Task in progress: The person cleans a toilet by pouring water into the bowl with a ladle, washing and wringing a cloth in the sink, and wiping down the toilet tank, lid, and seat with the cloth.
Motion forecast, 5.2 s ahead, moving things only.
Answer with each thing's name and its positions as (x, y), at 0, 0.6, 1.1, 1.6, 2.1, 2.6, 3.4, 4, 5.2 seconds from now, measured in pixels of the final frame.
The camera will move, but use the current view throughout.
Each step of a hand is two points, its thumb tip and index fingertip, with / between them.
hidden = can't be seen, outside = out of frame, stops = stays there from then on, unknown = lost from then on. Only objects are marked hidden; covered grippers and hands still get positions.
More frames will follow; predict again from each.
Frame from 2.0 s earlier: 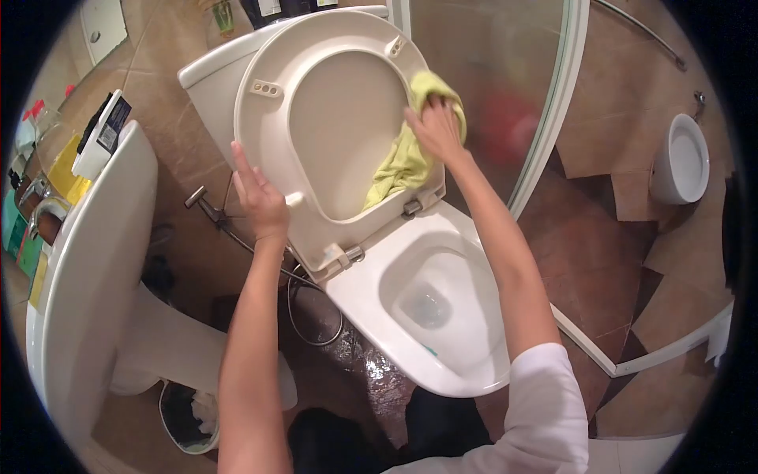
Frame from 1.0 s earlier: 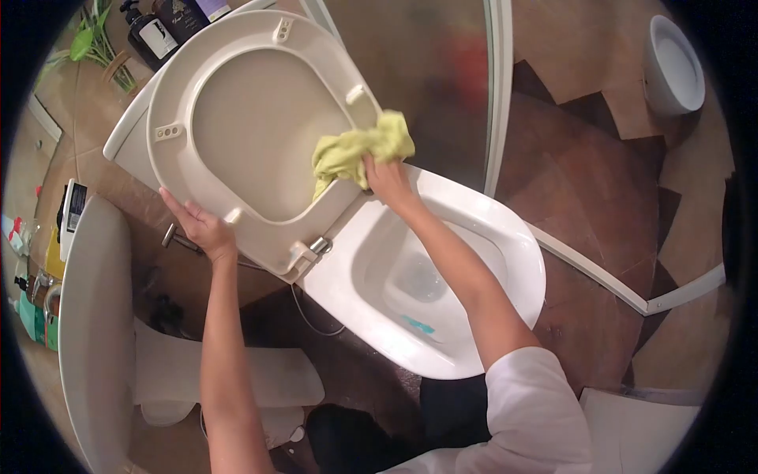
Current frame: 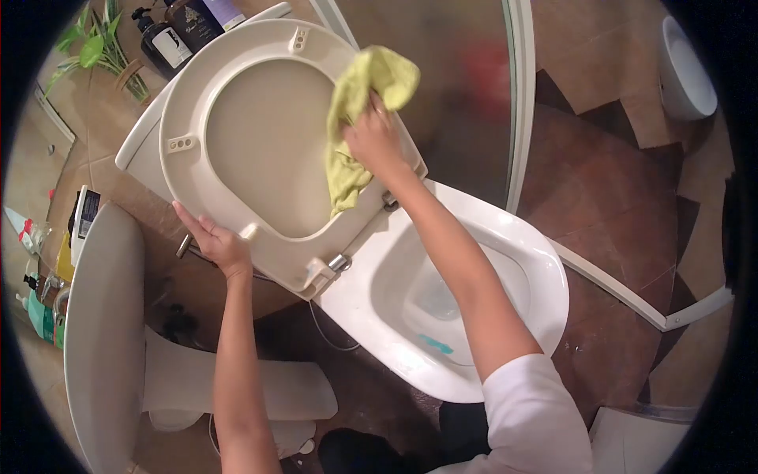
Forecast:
yellow cloth: (364, 113) (336, 125) (375, 160) (352, 163) (396, 156) (394, 195) (396, 206) (414, 189) (360, 243)
white toilet seat: (278, 149) (273, 149) (277, 152) (274, 160) (274, 165) (279, 165) (292, 169) (289, 173) (288, 200)
right hand: (343, 121)/(357, 89) (319, 84)/(324, 67) (380, 128)/(382, 124) (318, 161)/(336, 151) (414, 103)/(417, 103) (393, 171)/(410, 171) (391, 209)/(401, 199) (375, 180)/(386, 175) (350, 227)/(360, 224)

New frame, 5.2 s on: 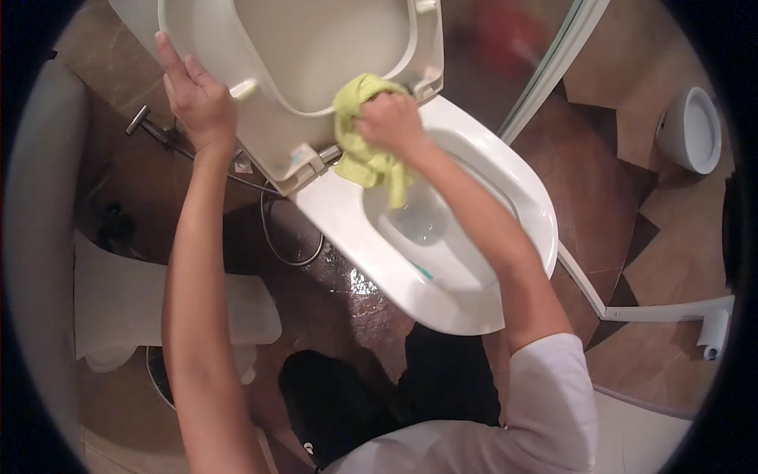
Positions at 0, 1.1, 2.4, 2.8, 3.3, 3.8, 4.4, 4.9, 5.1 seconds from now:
yellow cloth: (367, 136) (447, 80) (346, 143) (343, 146) (303, 129) (342, 160) (387, 290) (390, 124) (364, 152)
white toilet seat: (310, 57) (313, 58) (324, 88) (322, 89) (327, 76) (323, 94) (323, 96) (319, 73) (323, 73)
left hand: (192, 56)/(161, 38) (189, 58)/(155, 36) (183, 63)/(155, 37) (184, 65)/(154, 38) (182, 67)/(152, 40) (181, 65)/(146, 40) (183, 69)/(151, 42) (189, 63)/(158, 42) (189, 62)/(156, 43)
right hand: (361, 115)/(373, 115) (415, 79)/(416, 77) (316, 176)/(317, 161) (319, 173)/(313, 166) (302, 157)/(285, 141) (333, 184)/(350, 161) (396, 309)/(384, 285) (375, 138)/(385, 134) (358, 153)/(369, 139)

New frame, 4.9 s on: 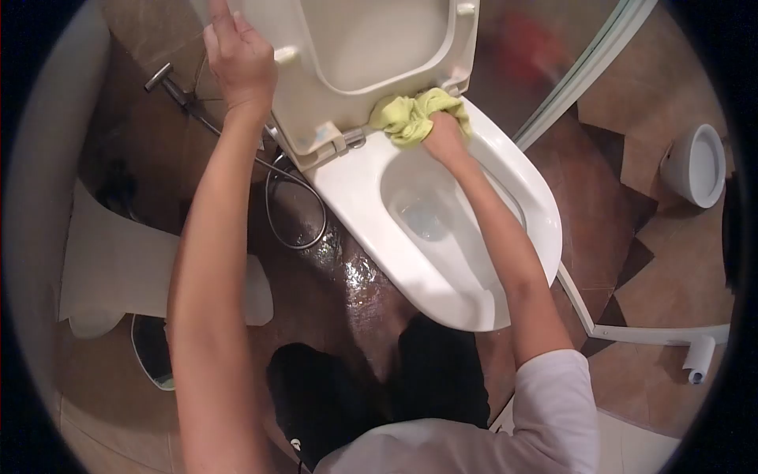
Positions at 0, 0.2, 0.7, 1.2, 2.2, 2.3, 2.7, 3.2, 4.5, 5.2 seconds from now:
yellow cloth: (415, 116) (388, 139) (429, 122) (406, 121) (482, 132) (514, 156) (485, 111) (483, 103) (485, 114) (579, 253)
white toilet seat: (367, 50) (373, 50) (356, 31) (380, 21) (404, 26) (400, 28) (395, 29) (389, 46) (364, 44) (374, 85)
left hand: (241, 15)/outside (241, 13)/outside (226, 26)/outside (224, 43)/(170, 7) (239, 37)/outside (239, 38)/outside (239, 39)/(185, 1) (241, 38)/outside (237, 36)/(190, 4) (242, 35)/(203, 11)
right hand: (399, 128)/(408, 126) (382, 138)/(394, 127) (443, 128)/(444, 122) (407, 133)/(415, 129) (506, 147)/(509, 145) (543, 164)/(535, 159) (456, 114)/(458, 115) (462, 100)/(465, 102) (466, 136)/(472, 122) (563, 272)/(563, 261)

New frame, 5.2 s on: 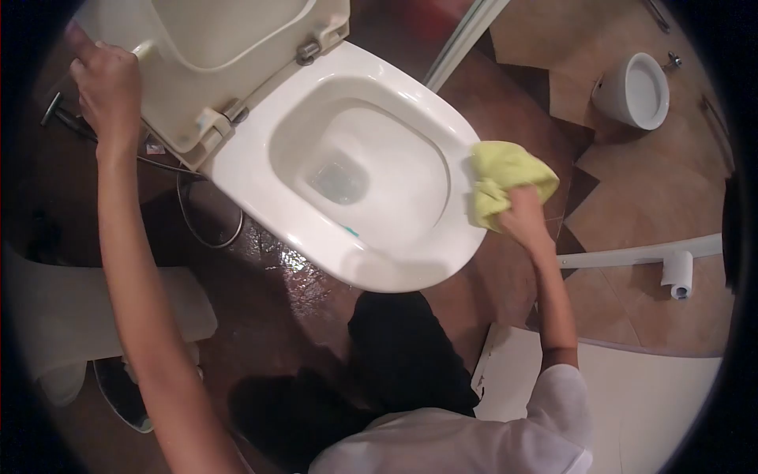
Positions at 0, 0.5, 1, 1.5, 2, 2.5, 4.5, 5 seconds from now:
yellow cloth: (509, 180) (367, 233) (440, 192) (335, 230) (237, 141) (211, 118) hidden hidden
white toilet seat: (225, 45) (229, 39) (238, 41) (233, 44) outside outside outside (240, 10)
right hand: (496, 204)/(494, 192) (330, 256)/(343, 227) (427, 222)/(434, 212) (332, 269)/(326, 250) (219, 159)/(210, 145) (226, 112)/(226, 85) unknown

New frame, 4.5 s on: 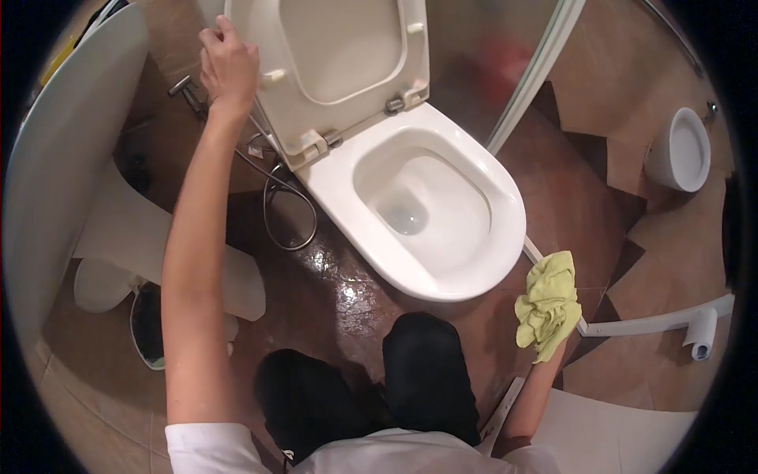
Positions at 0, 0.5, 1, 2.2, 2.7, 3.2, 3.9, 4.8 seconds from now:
yellow cloth: hidden hidden hidden (570, 300) (408, 251) (348, 171) (399, 87) (326, 104)
white toilet seat: (338, 57) (349, 76) (356, 93) (462, 207) (426, 185) stops
left hand: (246, 41)/(231, 13) (242, 4)/outside outside (428, 300)/(458, 291) (343, 176)/(354, 141) (325, 184)/(291, 171) unknown

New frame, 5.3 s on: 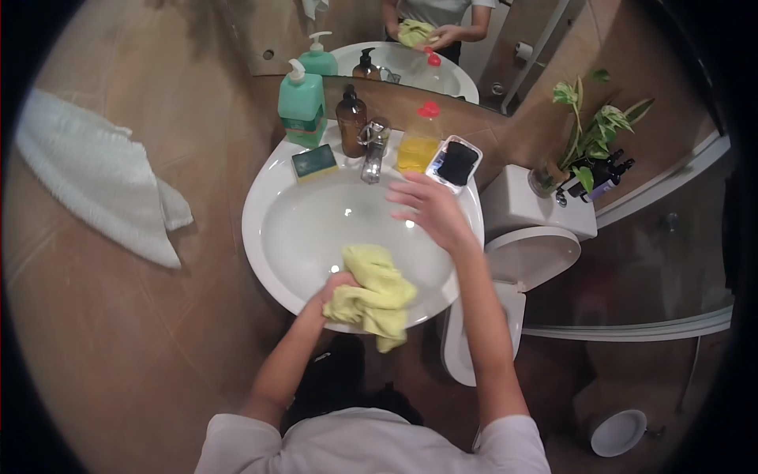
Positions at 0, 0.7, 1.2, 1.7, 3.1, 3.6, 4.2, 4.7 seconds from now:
yellow cloth: (373, 295) (315, 216) (352, 220) (362, 228) (368, 216) (359, 209) stops
left hand: (363, 280)/(381, 278) (316, 197)/(328, 207) (359, 193)/(360, 206) (369, 195)/(368, 208) (362, 186)/(369, 192) (356, 182)/(373, 187) (359, 183)/(371, 190) (365, 184)/(376, 189)
right hand: (419, 184)/(408, 178) (371, 213)/(372, 205) (362, 205)/(363, 201) (373, 209)/(366, 203) (386, 189)/(388, 184) (365, 191)/(373, 196) (374, 191)/(376, 189) (365, 192)/(373, 196)

